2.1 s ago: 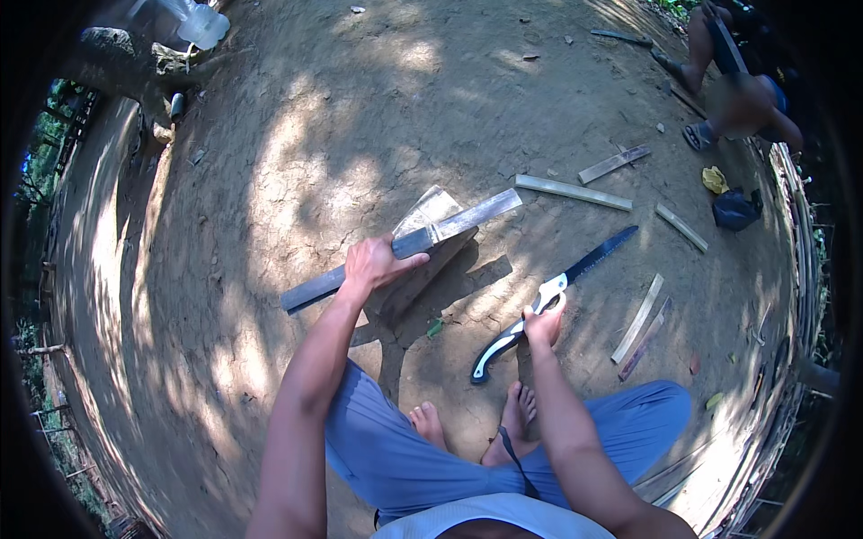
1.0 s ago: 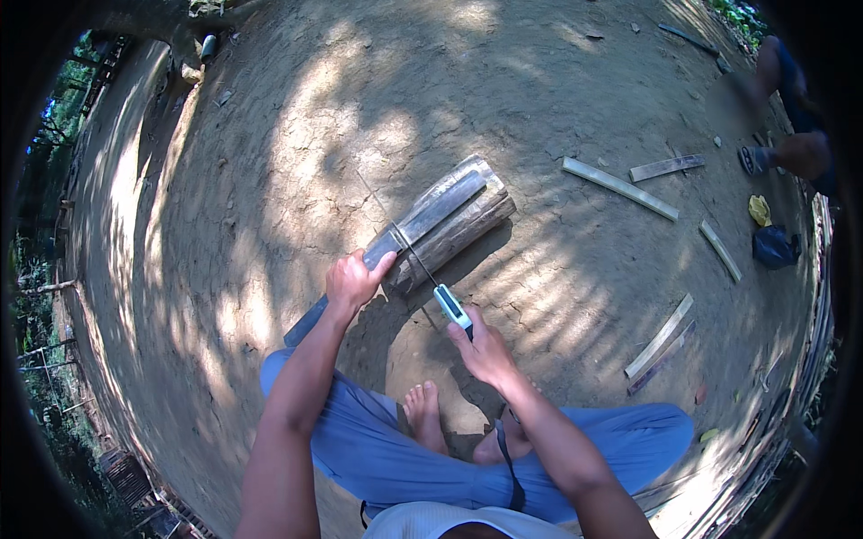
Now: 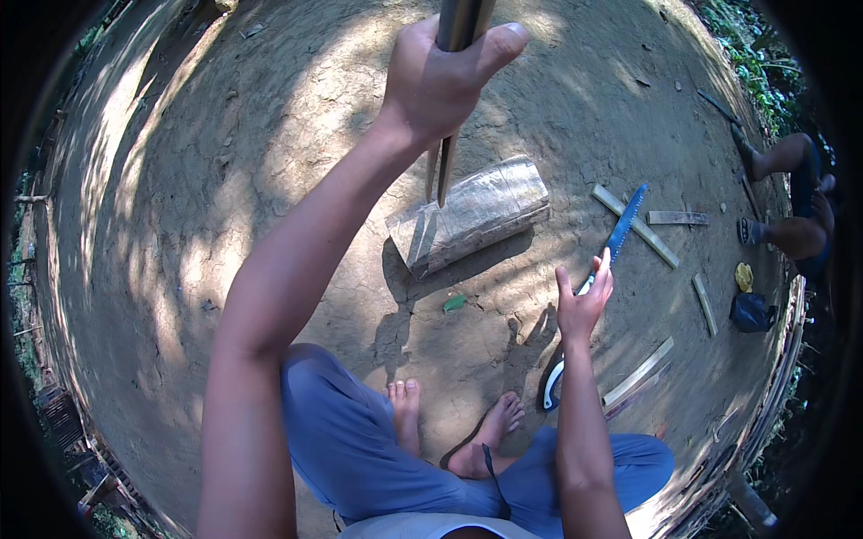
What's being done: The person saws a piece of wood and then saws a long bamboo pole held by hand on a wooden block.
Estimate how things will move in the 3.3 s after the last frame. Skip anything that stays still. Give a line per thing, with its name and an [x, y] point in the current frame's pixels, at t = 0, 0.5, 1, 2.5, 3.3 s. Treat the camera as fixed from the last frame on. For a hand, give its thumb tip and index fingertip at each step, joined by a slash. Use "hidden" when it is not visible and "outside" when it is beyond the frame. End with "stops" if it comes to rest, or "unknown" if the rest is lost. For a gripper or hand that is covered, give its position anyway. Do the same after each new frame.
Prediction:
folding saw with white and black handle: [600, 269] [586, 293] stops
long dark bamboo strip with node: [456, 61] [524, 68] [554, 63] [495, 81] [373, 85]
shorter bamboo slat with pale inner side: [445, 88] [485, 111] [500, 108] [466, 115] [305, 157]
left hand: [520, 37]/[475, 78] [535, 106]/[505, 112] [542, 109]/[512, 113] [496, 106]/[472, 117] [392, 103]/[363, 91]
right hand: [560, 271]/[609, 249] [468, 206]/[471, 181] [442, 192]/[448, 176] [447, 191]/[446, 173] [535, 223]/[575, 188]

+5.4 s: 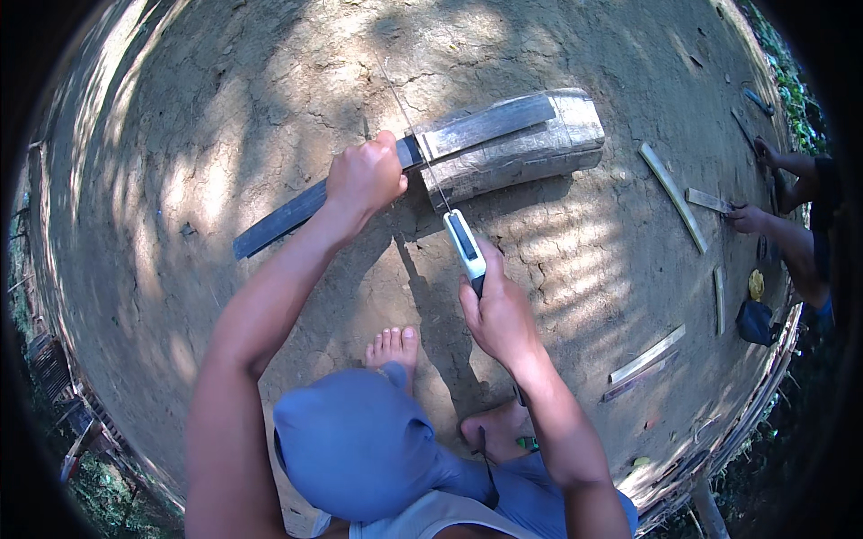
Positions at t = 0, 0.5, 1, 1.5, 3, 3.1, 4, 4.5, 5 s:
folding saw with white and black handle: [452, 220] [456, 235] [481, 317] [475, 303] [665, 320] [665, 322] [462, 279] [435, 245] [449, 257]
long dark bamboo strip with node: [394, 158] [406, 154] [406, 159] [403, 160] [383, 177] [383, 177] [386, 181] [388, 177] [393, 177]
shorter bamboo slat with pale inner side: [324, 195] [343, 194] [340, 201] [338, 201] [511, 264] [511, 266] [505, 304] stops
left hand: [396, 176]/[380, 156] [397, 175]/[387, 158] [393, 177]/[384, 161] [388, 176]/[382, 161] [606, 328]/[602, 259] [604, 319]/[603, 250] [396, 172]/[379, 194] [388, 169]/[374, 194] [380, 167]/[380, 191]
right hand: [473, 299]/[486, 252] [472, 307]/[486, 255] [487, 362]/[504, 318] [489, 363]/[502, 319] [603, 351]/[638, 322] [612, 352]/[637, 334] [478, 332]/[492, 290] [454, 309]/[473, 265] [464, 312]/[481, 274]

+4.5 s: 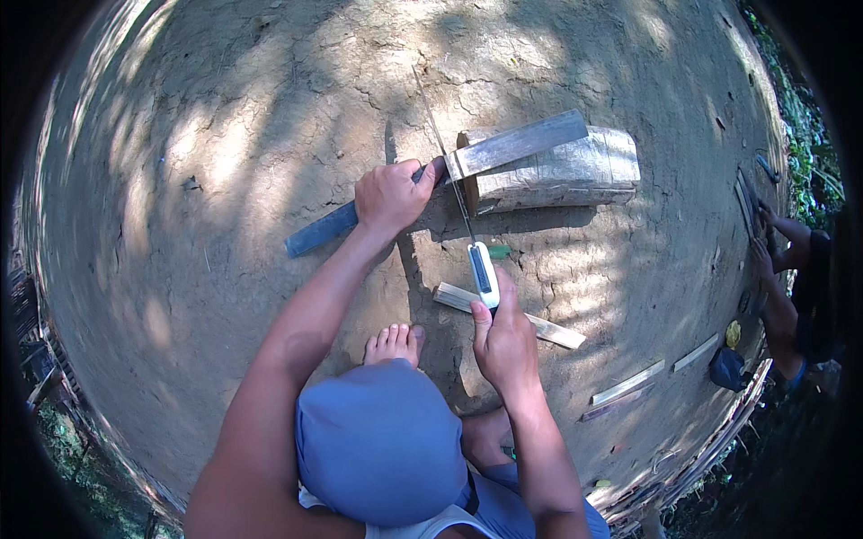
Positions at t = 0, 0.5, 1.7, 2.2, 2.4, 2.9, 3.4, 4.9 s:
folding saw with white and black handle: [477, 249] [489, 263] [482, 262] [471, 220] [496, 329] [498, 332] [474, 242] [631, 337]
long dark bamboo strip with node: [436, 171] [439, 172] [434, 166] [438, 180] [438, 183] [439, 180] [440, 182] [456, 276]
left hand: [434, 162]/[411, 185] [426, 159]/[417, 183] [413, 153]/[406, 163] [422, 164]/[417, 179] [421, 167]/[417, 183] [421, 167]/[417, 182] [416, 161]/[412, 177] [444, 251]/[434, 247]
right hand: [478, 314]/[503, 275] [488, 318]/[509, 284] [472, 309]/[495, 281] [468, 279]/[491, 247] [488, 351]/[509, 321] [487, 361]/[511, 331] [471, 307]/[495, 273] [604, 354]/[626, 348]

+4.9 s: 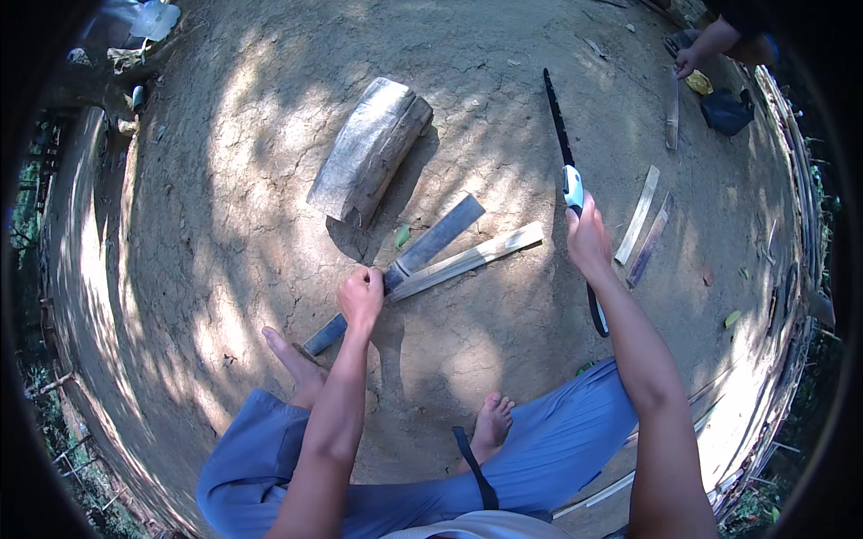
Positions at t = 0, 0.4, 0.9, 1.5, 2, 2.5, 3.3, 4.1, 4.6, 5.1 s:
folding saw with white and black handle: [572, 182] [576, 196] [576, 202] stops
long dark bamboo strip with node: [392, 276] [422, 314] stops
wooden block with bamboo feet: [369, 152] [372, 143] [316, 132] [319, 127] [321, 128] [320, 127] [317, 126] [311, 130] [312, 164] [313, 173]
left hand: [371, 269]/[369, 272] [396, 184]/[340, 139] [312, 154]/[281, 120] [313, 141]/[282, 119] [315, 144]/[283, 122] [313, 141]/[282, 122] [307, 142]/[277, 120] [305, 162]/[274, 121] [310, 185]/[302, 174] [329, 206]/[273, 192]
right hand: [571, 218]/[587, 193] [558, 218]/[572, 191] [431, 212]/[440, 185] [360, 91]/[394, 99] [326, 69]/[357, 88] [337, 61]/[365, 80] [358, 95]/[368, 88] [603, 272]/[614, 257] [574, 302]/[589, 283] [580, 302]/[592, 290]

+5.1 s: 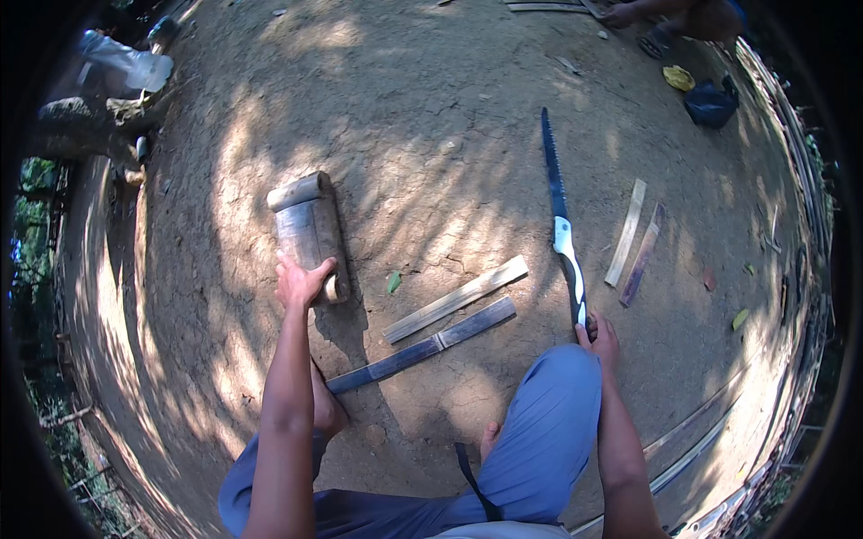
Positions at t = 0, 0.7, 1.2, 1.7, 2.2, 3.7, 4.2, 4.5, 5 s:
folding saw with white and black handle: [562, 234] [559, 234] [559, 234] [559, 234] [559, 234] [559, 234] [559, 234] [562, 234] [620, 179]
long dark bamboo strip with node: [418, 352] [418, 352] [418, 352] [418, 352] [425, 352] [352, 269] [357, 278] [357, 264] [358, 257]
wooden block with bamboo feet: [309, 236] [313, 247] [313, 249] [294, 260] [317, 295] [342, 305] stops
left hand: [328, 265]/[276, 254] [340, 266]/[284, 262] [335, 268]/[282, 255] [326, 322]/[297, 286] [340, 325]/[308, 294] [287, 307]/[270, 318] [353, 292]/[331, 275] [369, 270]/[354, 255] [371, 262]/[353, 247]
right hand: [576, 328]/[589, 314] [436, 272]/[434, 241] [401, 366]/[392, 334] [441, 331]/[436, 298] [467, 331]/[461, 322] [379, 266]/[361, 247] [440, 235]/[423, 201] [569, 286]/[579, 244] [610, 243]/[611, 226]

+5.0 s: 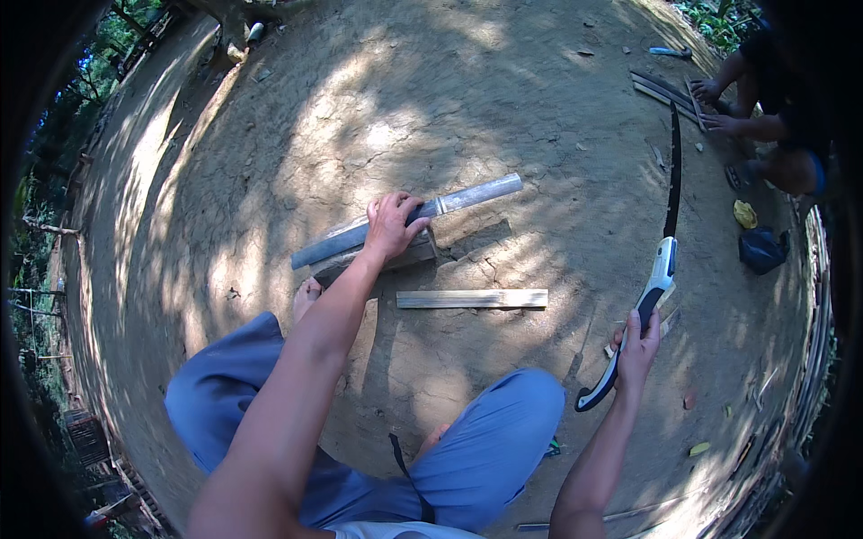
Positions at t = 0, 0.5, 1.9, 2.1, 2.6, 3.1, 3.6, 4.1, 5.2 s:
folding saw with white and black handle: [663, 263] [487, 204] [454, 265] [480, 355] [448, 298] [432, 285] [456, 347] [473, 375] [460, 379]
long dark bamboo strip with node: [415, 214] [411, 215] [426, 247] [421, 255] [414, 263] [404, 262] [411, 268] [412, 267] [396, 243]
left hand: [425, 223]/[417, 203] [424, 202]/[413, 193] [404, 205]/[406, 222] [399, 209]/[402, 221] [400, 214]/[401, 220] [397, 214]/[396, 222] [399, 218]/[398, 225] [397, 216]/[397, 223] [393, 203]/[390, 216]
right hand: [631, 311]/[637, 300] [493, 276]/[506, 258] [460, 326]/[474, 316] [477, 378]/[490, 363] [460, 356]/[474, 333] [452, 348]/[462, 338] [459, 375]/[469, 365] [474, 393]/[482, 380] [469, 411]/[474, 397]

